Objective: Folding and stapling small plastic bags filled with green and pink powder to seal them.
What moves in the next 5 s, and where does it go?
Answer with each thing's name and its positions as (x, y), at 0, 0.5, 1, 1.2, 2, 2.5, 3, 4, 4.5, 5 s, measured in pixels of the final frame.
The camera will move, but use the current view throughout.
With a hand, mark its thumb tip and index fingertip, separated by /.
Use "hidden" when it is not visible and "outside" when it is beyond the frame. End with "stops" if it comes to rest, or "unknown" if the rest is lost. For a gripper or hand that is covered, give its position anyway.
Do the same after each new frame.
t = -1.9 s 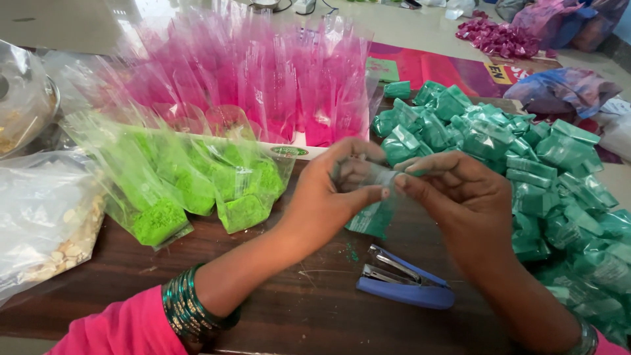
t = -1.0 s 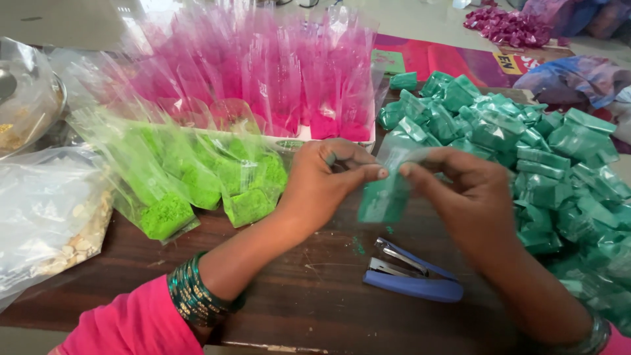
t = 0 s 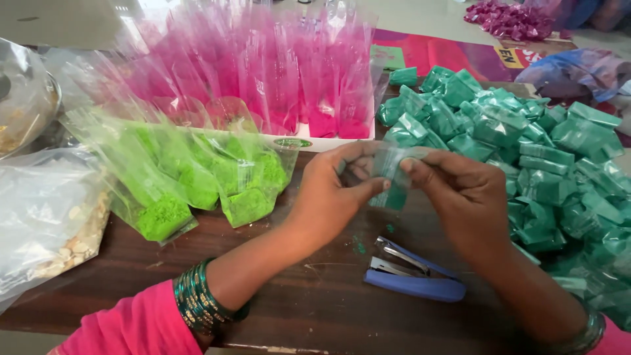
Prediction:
small plastic bag of teal powder: (391, 183) (380, 191) (382, 207) (376, 203) (382, 207) (377, 205) (387, 206) (385, 187) (380, 183) (378, 197)
left hand: (388, 187)/(390, 149) (379, 174)/(383, 164) (366, 164)/(380, 163) (366, 165)/(379, 168) (374, 167)/(386, 157) (368, 169)/(382, 172) (389, 176)/(393, 171) (355, 157)/(364, 141) (354, 158)/(366, 140) (356, 160)/(369, 144)
right hand: (413, 167)/(405, 162) (402, 172)/(394, 167) (418, 175)/(403, 162) (405, 177)/(398, 162) (413, 172)/(405, 158) (407, 178)/(401, 146) (412, 173)/(407, 155) (401, 177)/(401, 164) (402, 171)/(404, 160) (395, 184)/(393, 171)

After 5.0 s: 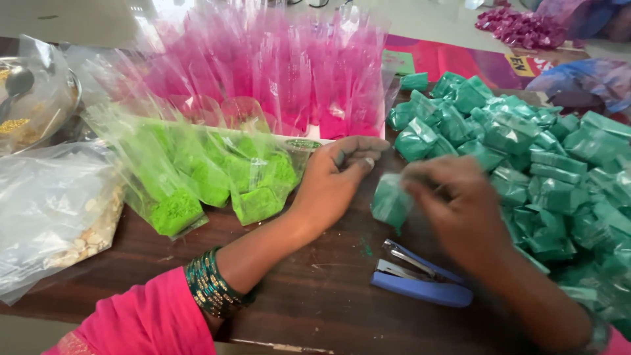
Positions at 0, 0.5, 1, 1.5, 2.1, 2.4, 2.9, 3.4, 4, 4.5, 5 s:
left hand: (371, 163)/(384, 147) (370, 158)/(386, 148) (397, 178)/(404, 176) (394, 174)/(394, 183) (379, 171)/(375, 189) (391, 171)/(384, 188) (394, 177)/(396, 179) (397, 183)/(396, 186) (386, 175)/(394, 178) (383, 176)/(384, 185) (374, 170)/(387, 176)
right hand: (409, 188)/(408, 175) (403, 189)/(404, 175) (420, 177)/(420, 168) (418, 179)/(413, 168) (417, 191)/(406, 172) (423, 192)/(403, 169) (419, 185)/(416, 174) (411, 183)/(412, 168) (413, 178)/(414, 171) (408, 189)/(408, 179) (419, 204)/(398, 182)

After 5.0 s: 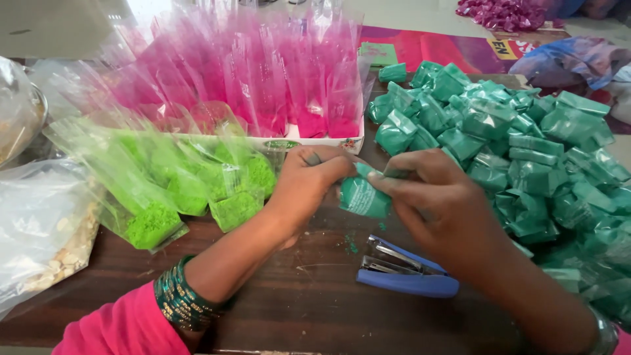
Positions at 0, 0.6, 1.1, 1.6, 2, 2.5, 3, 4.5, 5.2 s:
small plastic bag of teal powder: (364, 193) (377, 186) (373, 193) (379, 192) (375, 190) (396, 170) (393, 189) (334, 168) (365, 194)
blue stapler: (406, 273) (406, 273) (406, 273) (406, 273) (406, 273) (406, 273) (406, 273) (406, 273) (405, 246)
left hand: (351, 167)/(364, 172) (364, 172)/(376, 167) (374, 186)/(376, 178) (376, 191)/(370, 175) (381, 198)/(377, 174) (391, 183)/(390, 161) (384, 192)/(386, 172) (343, 153)/(352, 150) (383, 197)/(388, 191)
right hand: (397, 200)/(373, 179) (411, 175)/(398, 162) (397, 191)/(391, 179) (407, 189)/(397, 175) (399, 196)/(399, 175) (414, 186)/(422, 163) (406, 197)/(405, 169) (397, 263)/(400, 223) (393, 270)/(388, 226)

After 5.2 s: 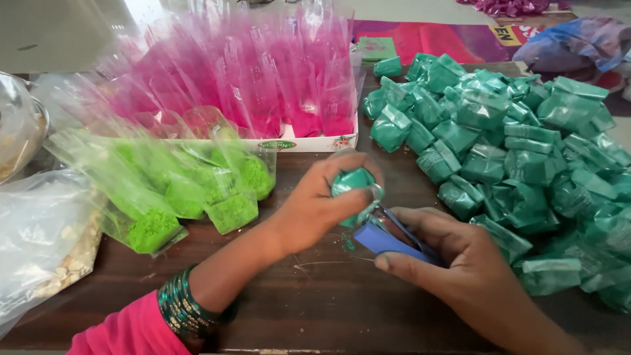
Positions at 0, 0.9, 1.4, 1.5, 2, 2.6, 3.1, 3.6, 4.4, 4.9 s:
small plastic bag of teal powder: (354, 191) (370, 201) (377, 197) (381, 202) (329, 184) (369, 211) (529, 115) (520, 115) stops
blue stapler: (396, 242) (424, 242) (432, 242) (430, 242) (399, 269) (386, 279) stops
small plastic bag of lime green powder: (230, 202) (230, 202) (230, 202) (230, 202) (230, 202) (230, 202) (230, 202) (230, 202) (353, 207) (365, 192)
left hand: (370, 193)/(376, 187) (389, 246)/(391, 211) (393, 231)/(401, 186) (386, 207)/(395, 180) (319, 158)/(344, 151) (359, 190)/(380, 171) (374, 203)/(374, 189) (385, 292)/(375, 280) (278, 299)/(276, 291) (371, 237)/(343, 173)
right hand: (385, 266)/(380, 222) (411, 258)/(417, 212) (412, 251)/(419, 211) (412, 249)/(420, 207) (390, 288)/(402, 230) (413, 220)/(409, 201) (562, 96)/(569, 96) (498, 134)/(499, 145) (363, 181)/(367, 161) (372, 172)/(375, 159)

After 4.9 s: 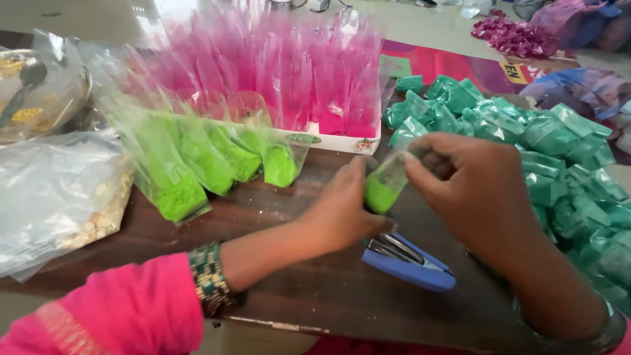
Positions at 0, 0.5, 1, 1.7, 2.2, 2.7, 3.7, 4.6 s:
small plastic bag of lime green powder: (385, 185) (383, 173) (381, 153) (404, 137) (386, 141) (381, 137) (392, 146) (398, 161)
left hand: (390, 225)/(370, 164) (374, 173)/(381, 150) (371, 160)/(378, 123) (377, 150)/(386, 135) (377, 154)/(392, 145) (375, 149)/(386, 139) (372, 155)/(386, 152) (376, 157)/(380, 155)
right hand: (408, 162)/(410, 151) (458, 130)/(456, 118) (392, 181)/(393, 148) (408, 164)/(408, 134) (398, 168)/(398, 140) (403, 161)/(403, 139) (415, 154)/(416, 147) (418, 147)/(421, 141)

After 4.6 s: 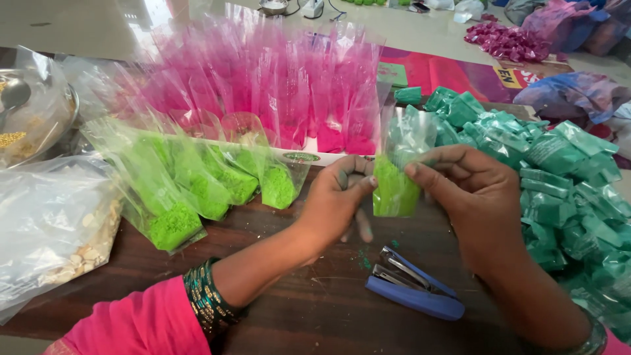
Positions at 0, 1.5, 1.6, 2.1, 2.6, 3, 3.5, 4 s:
small plastic bag of lime green powder: (397, 180) (393, 182) (392, 185) (383, 200) (383, 200) (385, 202) (397, 196) (387, 197)
left hand: (374, 180)/(378, 177) (395, 179)/(389, 170) (391, 177)/(388, 169) (383, 179)/(383, 172) (382, 175)/(385, 167) (387, 186)/(392, 178) (384, 192)/(390, 175) (385, 198)/(387, 175)
right hand: (417, 172)/(420, 165) (413, 176)/(415, 170) (414, 176)/(416, 169) (411, 184)/(413, 171) (403, 194)/(408, 150) (409, 180)/(406, 174) (419, 178)/(414, 170) (409, 180)/(404, 174)

